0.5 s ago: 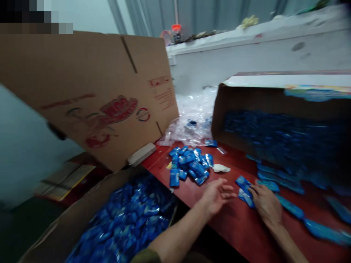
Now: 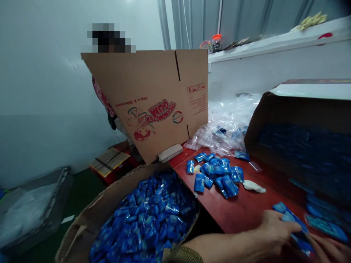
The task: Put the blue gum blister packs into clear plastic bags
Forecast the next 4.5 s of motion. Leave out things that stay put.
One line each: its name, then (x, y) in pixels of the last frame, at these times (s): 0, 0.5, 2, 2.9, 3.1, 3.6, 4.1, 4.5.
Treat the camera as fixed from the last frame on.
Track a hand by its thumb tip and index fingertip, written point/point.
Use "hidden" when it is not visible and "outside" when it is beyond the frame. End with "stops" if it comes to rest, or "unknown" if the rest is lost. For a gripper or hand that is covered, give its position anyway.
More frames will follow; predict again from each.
blue printed plastic gum bag: (301, 240) (318, 258) (301, 244) (306, 252) (314, 257) outside (312, 258) (307, 254)
left hand: (304, 230)/(297, 228) (313, 246)/(306, 250) (296, 231)/(298, 241) (310, 237)/(312, 246) (320, 250)/(327, 257) (325, 261)/outside (323, 262)/outside (325, 261)/outside

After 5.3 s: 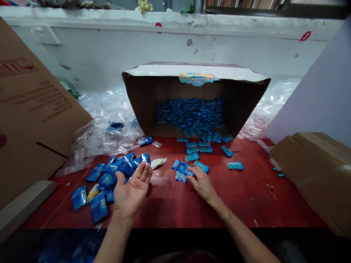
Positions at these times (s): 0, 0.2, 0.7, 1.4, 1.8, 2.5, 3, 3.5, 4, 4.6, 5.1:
blue printed plastic gum bag: hidden (182, 167) (181, 174) (185, 180) (184, 181) (181, 180) (180, 182) (181, 184) (185, 191) (188, 191) (153, 176)
blue gum blister pack: (202, 167) (202, 167) (202, 167) (202, 167) (202, 167) (199, 177) (195, 186) (195, 189) (192, 197) (192, 193) hidden
left hand: (124, 172)/(143, 164) (152, 176)/(158, 172) (180, 178)/(180, 177) (189, 179)/(188, 183) (184, 182)/(185, 184) (178, 179)/(180, 185) (178, 180)/(180, 186) (179, 180)/(181, 184) (183, 186)/(187, 185) (188, 190)/(192, 187) (149, 174)/(158, 171)
right hand: (187, 177)/(186, 171) (184, 170)/(185, 166) (186, 176)/(184, 179) (191, 178)/(189, 183) (191, 179)/(191, 186) (200, 184)/(198, 175) (197, 193)/(192, 182) (198, 197)/(192, 185) (193, 203)/(186, 189) (195, 198)/(192, 177) (193, 185)/(190, 180)

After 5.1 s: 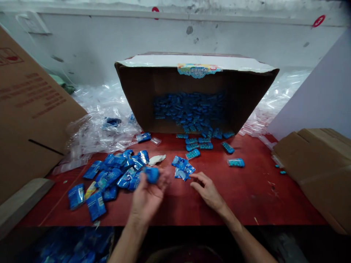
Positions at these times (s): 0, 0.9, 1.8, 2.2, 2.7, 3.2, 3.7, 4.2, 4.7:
blue printed plastic gum bag: hidden (180, 169) (189, 173) (184, 175) (183, 174) (186, 177) (186, 183) stops
blue gum blister pack: (236, 163) (236, 163) (236, 163) (224, 162) (200, 176) (199, 181) (190, 187) hidden hidden
left hand: (147, 173)/(156, 170) (178, 170)/(178, 174) (193, 173)/(192, 176) (183, 173)/(185, 179) (182, 174)/(184, 178) (184, 174)/(186, 179) (181, 177)/(186, 177) (186, 185)/(191, 178) (187, 182)/(193, 181)
right hand: (192, 184)/(189, 178) (185, 164)/(183, 167) (200, 167)/(197, 171) (222, 165)/(222, 160) (200, 172)/(196, 168) (196, 176)/(195, 172) (194, 189)/(189, 173) (196, 185)/(189, 171) (194, 189)/(190, 173)

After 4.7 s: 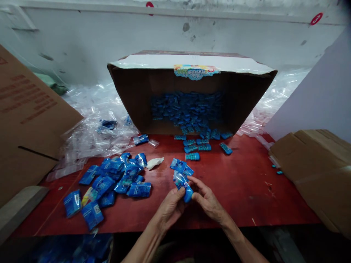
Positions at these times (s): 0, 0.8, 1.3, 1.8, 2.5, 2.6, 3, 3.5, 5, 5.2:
blue printed plastic gum bag: hidden (181, 167) (180, 168) (180, 175) (182, 178) (184, 176) (182, 176) (177, 177) (184, 186) (183, 185)
blue gum blister pack: (192, 156) (192, 156) (192, 156) (192, 156) (192, 156) (192, 156) (191, 161) (192, 179) (188, 190) hidden
left hand: (185, 188)/(191, 186) (114, 171)/(134, 162) (173, 179)/(174, 178) (181, 176)/(181, 177) (183, 176)/(185, 179) (181, 176)/(182, 181) (174, 177)/(178, 183) (174, 176)/(177, 181) (184, 189)/(190, 186) (187, 188)/(192, 184)
right hand: (192, 195)/(188, 177) (180, 169)/(179, 166) (183, 165)/(182, 165) (184, 176)/(183, 172) (187, 171)/(187, 178) (188, 166)/(188, 167) (194, 164)/(193, 161) (194, 184)/(192, 177) (192, 193)/(187, 177) (194, 188)/(190, 176)

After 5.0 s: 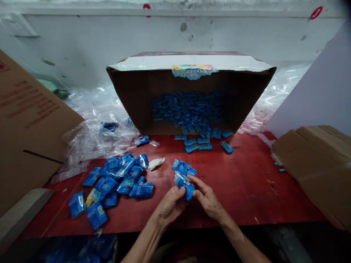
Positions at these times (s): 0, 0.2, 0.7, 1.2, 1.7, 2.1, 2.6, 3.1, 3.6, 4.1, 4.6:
blue printed plastic gum bag: hidden hidden hidden hidden (183, 168) (182, 169) (185, 172) (183, 178) (186, 176) (184, 178) (183, 176)
blue gum blister pack: (227, 148) (227, 148) (227, 148) (227, 148) (227, 148) (227, 148) (227, 148) (227, 148) (227, 148) (226, 145) (207, 168)
left hand: (185, 188)/(191, 186) (188, 187)/(193, 183) (186, 187)/(191, 185) (186, 186)/(193, 186) (133, 174)/(144, 169) (183, 183)/(185, 182) (183, 180)/(181, 176) (187, 173)/(185, 179) (189, 172)/(189, 178) (184, 173)/(183, 183) (182, 176)/(184, 182)
right hand: (193, 192)/(188, 177) (195, 188)/(191, 176) (193, 186)/(188, 178) (188, 193)/(187, 177) (186, 168)/(185, 166) (184, 167)/(185, 167) (192, 167)/(190, 169) (187, 172)/(188, 177) (190, 172)/(191, 177) (223, 151)/(223, 146) (210, 169)/(208, 166)

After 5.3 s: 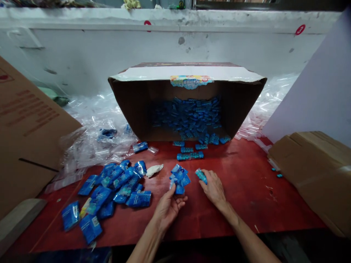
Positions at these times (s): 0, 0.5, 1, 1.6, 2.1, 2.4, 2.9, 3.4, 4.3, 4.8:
blue printed plastic gum bag: (178, 188) (184, 190) (185, 189) (180, 185) (181, 186) (184, 191) (185, 193) (185, 193) (178, 190) (183, 194)
blue gum blister pack: (201, 176) (199, 173) (199, 173) (198, 180) (196, 189) (197, 196) (190, 198) (189, 203) (200, 186) (202, 182)
left hand: (178, 186)/(180, 190) (181, 186)/(185, 191) (181, 187)/(183, 192) (176, 185)/(179, 190) (177, 185)/(179, 190) (179, 186)/(180, 190) (182, 188)/(184, 188) (184, 195)/(189, 191) (174, 185)/(179, 186) (178, 188)/(181, 191)
right hand: (202, 181)/(201, 172) (194, 183)/(193, 172) (194, 179)/(193, 170) (201, 180)/(199, 177) (199, 187)/(197, 183) (199, 192)/(195, 189) (192, 198)/(190, 193) (191, 207)/(185, 182) (200, 190)/(196, 181) (197, 188)/(191, 184)

